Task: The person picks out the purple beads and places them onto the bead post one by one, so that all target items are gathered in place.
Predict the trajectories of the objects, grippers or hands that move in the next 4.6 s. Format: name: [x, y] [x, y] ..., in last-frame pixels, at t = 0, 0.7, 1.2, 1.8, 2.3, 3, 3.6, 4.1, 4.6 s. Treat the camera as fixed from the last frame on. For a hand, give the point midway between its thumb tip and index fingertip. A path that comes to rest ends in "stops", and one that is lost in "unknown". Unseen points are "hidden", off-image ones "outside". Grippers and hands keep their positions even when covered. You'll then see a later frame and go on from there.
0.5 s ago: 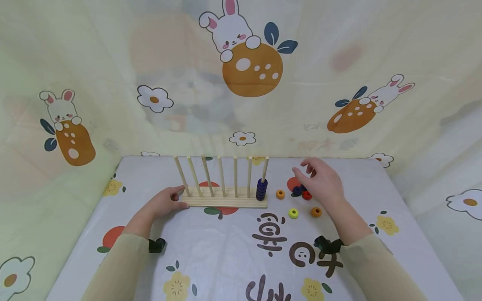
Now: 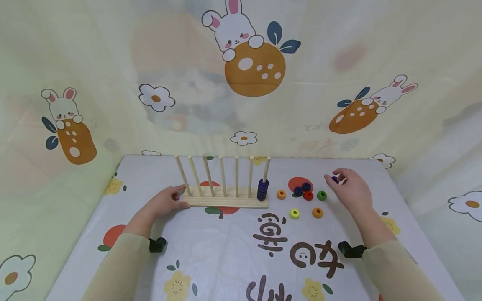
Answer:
purple bead: [335, 180] [334, 180] [334, 180] [334, 180] [334, 180] [325, 176] [311, 164] [293, 157] [274, 154]
right hand: [333, 175] [339, 181] [339, 181] [338, 181] [338, 181] [329, 176] [316, 166] [298, 158] [281, 156]

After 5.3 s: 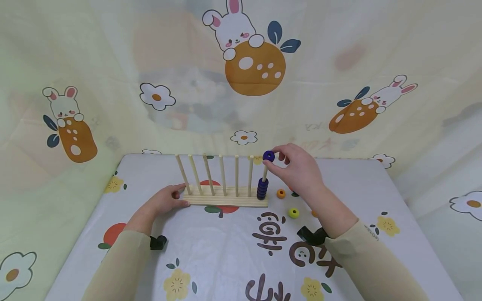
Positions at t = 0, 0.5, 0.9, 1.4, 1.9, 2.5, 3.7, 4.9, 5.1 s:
purple bead: [268, 156] [264, 178] stops
purple bead: [306, 186] [306, 186] [306, 186] [306, 186] [306, 186] [306, 186] [306, 184] [293, 171] [289, 167]
right hand: [275, 158] [274, 158] [277, 159] [292, 162] [308, 171] [314, 183] [313, 185] [300, 172] [297, 168]

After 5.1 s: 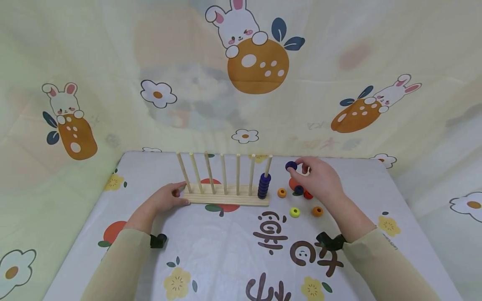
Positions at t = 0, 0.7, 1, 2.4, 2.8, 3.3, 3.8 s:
purple bead: [291, 166] [279, 152] [275, 153] [266, 173] stops
right hand: [299, 168] [288, 154] [283, 155] [279, 159] [288, 163] [301, 173] [309, 186]

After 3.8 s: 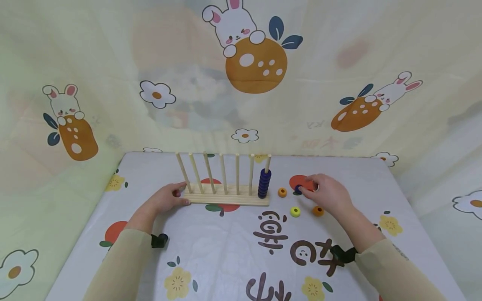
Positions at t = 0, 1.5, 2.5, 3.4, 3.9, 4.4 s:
purple bead: [298, 189] [299, 188] [297, 179] [286, 157] [277, 153] [270, 154]
right hand: [309, 186] [307, 190] [305, 181] [294, 161] [286, 156] [279, 157]

